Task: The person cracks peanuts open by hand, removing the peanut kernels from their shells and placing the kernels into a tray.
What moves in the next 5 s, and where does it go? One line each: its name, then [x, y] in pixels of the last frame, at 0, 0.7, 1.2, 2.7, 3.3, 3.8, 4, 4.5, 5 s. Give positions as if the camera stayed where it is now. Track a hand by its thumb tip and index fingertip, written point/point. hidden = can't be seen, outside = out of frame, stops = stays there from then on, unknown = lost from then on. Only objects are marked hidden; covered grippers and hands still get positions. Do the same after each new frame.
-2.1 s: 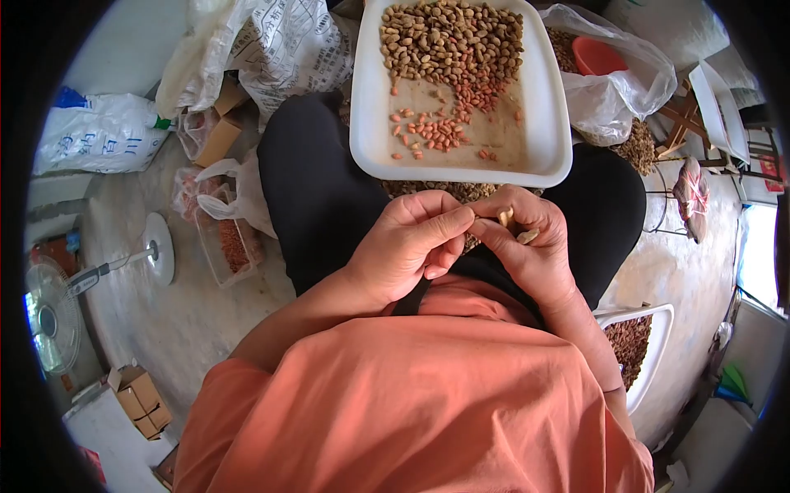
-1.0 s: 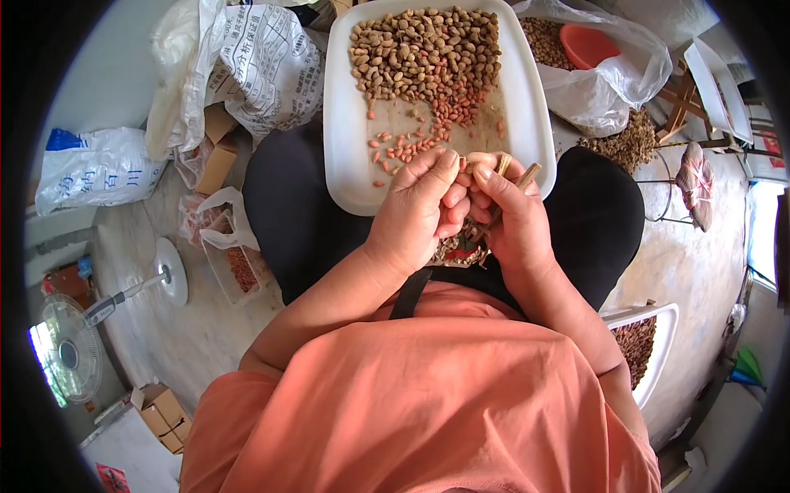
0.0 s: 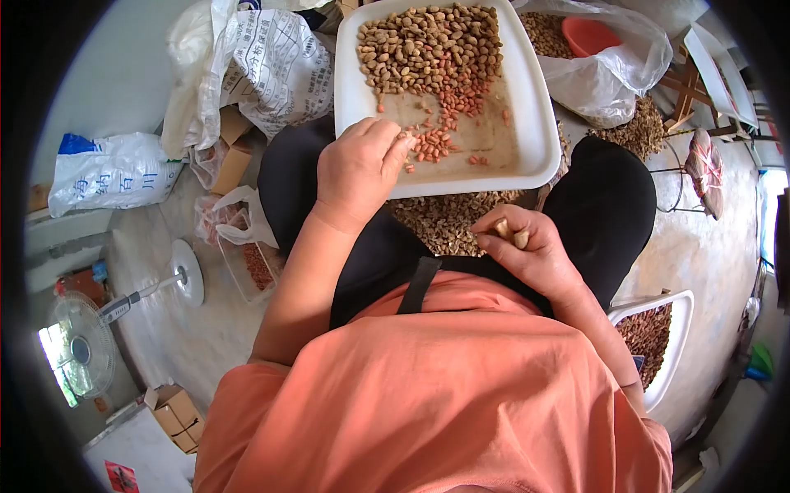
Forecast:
bamboo peanut cracker: [513, 235] [528, 184] [484, 68] [466, 84] [474, 93] [503, 69] [502, 116] [536, 57] [487, 75]
peanut pod: [406, 134] [398, 130] [406, 111] [426, 97] [433, 93] [385, 108] [424, 192] hidden hidden
left hand: [405, 134]/[393, 139] [397, 127]/[404, 139] [399, 110]/[408, 122] [411, 86]/[427, 102] [424, 94]/[438, 115] [387, 114]/[383, 108] [417, 185]/[417, 177] [413, 105]/[418, 100] [368, 61]/[373, 57]
right hand: [484, 241]/[477, 232] [492, 195]/[498, 201] [453, 84]/[458, 88] [433, 106]/[429, 97] [441, 81]/[440, 91] [466, 63]/[465, 70] [487, 152]/[466, 149] [515, 7]/[492, 19] [470, 30]/[443, 60]

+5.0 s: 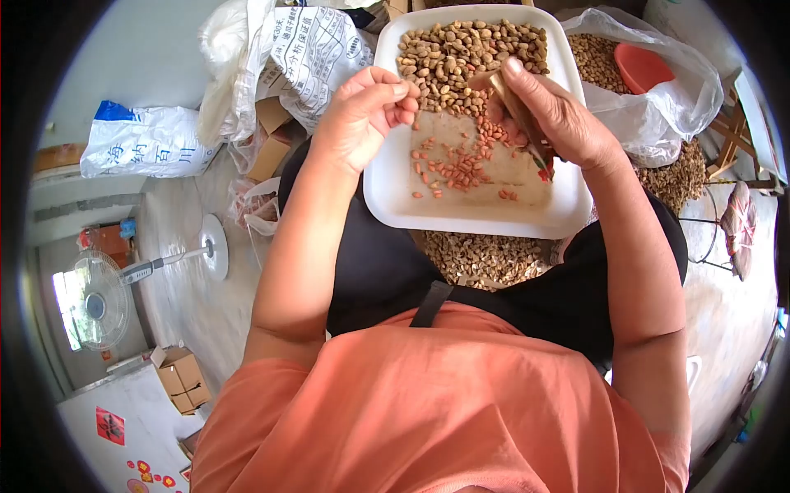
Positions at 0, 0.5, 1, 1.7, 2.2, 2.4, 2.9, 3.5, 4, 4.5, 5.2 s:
bamboo peanut cracker: [522, 117] [467, 137] [471, 146] [475, 152] [459, 154] [467, 155] [459, 157] [464, 152] [481, 136] [489, 132] [488, 124]
peanut pod: [412, 90] [437, 132] [441, 136] [448, 144] [444, 146] [443, 144] [447, 149] [448, 145] [444, 135] [448, 128] [450, 124]
left hand: [396, 87]/[403, 82] [417, 129]/[426, 125] [417, 132]/[429, 128] [433, 141]/[428, 127] [426, 141]/[429, 130] [424, 139]/[425, 126] [431, 145]/[439, 127] [430, 139]/[441, 122] [423, 130]/[426, 121] [430, 123]/[436, 120] [429, 120]/[435, 126]
right hand: [507, 65]/[477, 93] [449, 147]/[436, 124] [449, 159]/[436, 123] [450, 166]/[438, 141] [444, 170]/[439, 155] [442, 175]/[432, 147] [448, 178]/[443, 159] [447, 168]/[431, 128] [446, 157]/[443, 133] [460, 143]/[465, 128] [456, 141]/[448, 125]

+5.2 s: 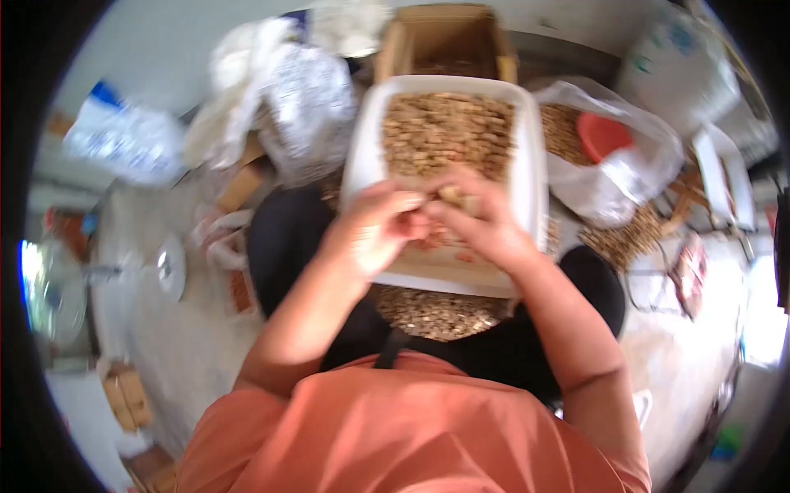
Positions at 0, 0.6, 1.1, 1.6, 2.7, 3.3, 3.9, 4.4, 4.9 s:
bamboo peanut cracker: [460, 200] [467, 204] [475, 198] [474, 211] [459, 209] [487, 202] [480, 221] [480, 217] [502, 202]
peanut pod: [428, 197] [431, 205] [428, 198] [432, 215] [432, 208] [429, 205] [438, 204] [439, 198] [407, 210]
left hand: [412, 192]/[415, 197] [422, 194]/[425, 192] [415, 193]/[411, 187] [427, 208]/[426, 208] [429, 213]/[430, 197] [424, 208]/[434, 197] [437, 208]/[441, 201] [430, 200]/[431, 191] [405, 219]/[413, 187]
right hand: [431, 212]/[426, 198] [437, 214]/[443, 211] [440, 200]/[434, 192] [445, 219]/[445, 218] [436, 219]/[439, 210] [464, 172]/[456, 176] [446, 200]/[444, 207] [447, 195]/[447, 206] [476, 164]/[478, 181]

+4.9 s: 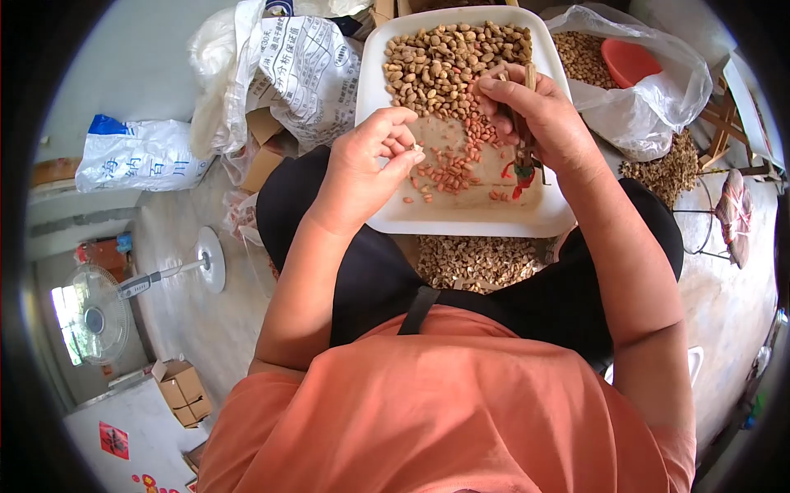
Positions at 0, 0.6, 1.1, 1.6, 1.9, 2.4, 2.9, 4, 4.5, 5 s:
bamboo peanut cracker: [523, 123] [486, 205] [540, 119] [478, 142] [461, 119] [469, 122] [462, 128] [467, 147] stops
peanut pod: hidden hidden hidden [413, 119] [426, 112] [450, 116] [439, 120] [441, 137] [437, 146] [445, 144]
left hand: [417, 159]/[419, 122] [394, 177]/[397, 168] [414, 162]/[417, 153] [409, 125]/[409, 113] [424, 121]/[422, 107] [444, 127]/[452, 117] [431, 126]/[436, 114] [423, 136]/[430, 132] [413, 145]/[422, 144] [419, 148]/[428, 145]
right hand: [484, 83]/[491, 102] [463, 238]/[459, 241] [509, 77]/[490, 84] [458, 102]/[442, 124] [447, 128]/[438, 116] [452, 127]/[453, 133] [446, 138]/[434, 121] [443, 165]/[432, 117] [442, 174]/[429, 125] [444, 169]/[430, 128]

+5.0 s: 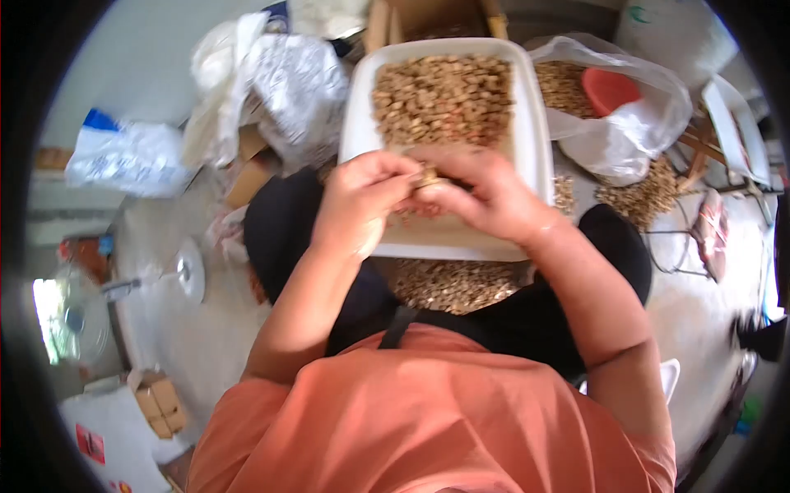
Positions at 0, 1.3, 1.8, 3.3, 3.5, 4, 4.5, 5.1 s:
bamboo peanut cracker: [444, 181] [447, 172] [437, 183] [434, 182] [435, 184] [433, 182] [433, 199] [432, 221]
peanut pod: [426, 174] hidden [421, 181] [420, 175] [421, 175] hidden hidden [395, 209]
left hand: [403, 177]/[411, 174] [411, 168]/[422, 160] [414, 187]/[423, 151] [406, 160]/[421, 157] [407, 166]/[419, 154] [414, 165]/[423, 157] [418, 167]/[413, 182] [375, 202]/[381, 192]
right hand: [425, 197]/[413, 159] [440, 184]/[449, 177] [417, 192]/[411, 173] [416, 196]/[407, 166] [416, 201]/[404, 161] [419, 193]/[412, 172] [397, 201]/[398, 184] [413, 231]/[412, 188]

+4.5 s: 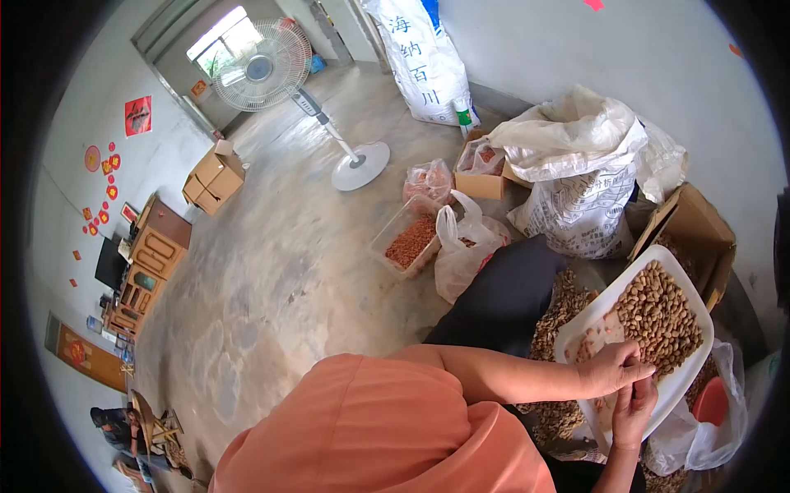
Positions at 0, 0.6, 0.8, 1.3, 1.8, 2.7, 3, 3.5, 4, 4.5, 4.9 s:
bamboo peanut cracker: [638, 391] [632, 402] [624, 417] [602, 424] [583, 436] [573, 434] [583, 436] [586, 445] [590, 453] [584, 452] [582, 449]
peanut pod: hidden [630, 379] [624, 389] [600, 400] [584, 421] [571, 424] [582, 424] [588, 435] [591, 443] [584, 442] [584, 439]
left hand: [651, 370]/[631, 367] [631, 368]/[633, 364] [624, 378]/[624, 378] [592, 400]/[604, 391] [577, 414]/[586, 412] [578, 418]/[578, 415] [588, 416]/[586, 410] [590, 422]/[587, 426] [588, 438]/[590, 435] [583, 433]/[583, 433] [583, 429]/[583, 430]
right hand: [628, 373]/[628, 361] [621, 397]/[642, 378] [614, 417]/[629, 400] [599, 426]/[615, 402] [573, 432]/[599, 409] [554, 429]/[603, 404] [565, 431]/[585, 422] [571, 441]/[594, 427] [575, 447]/[596, 433] [570, 447]/[591, 430] [570, 443]/[591, 429]

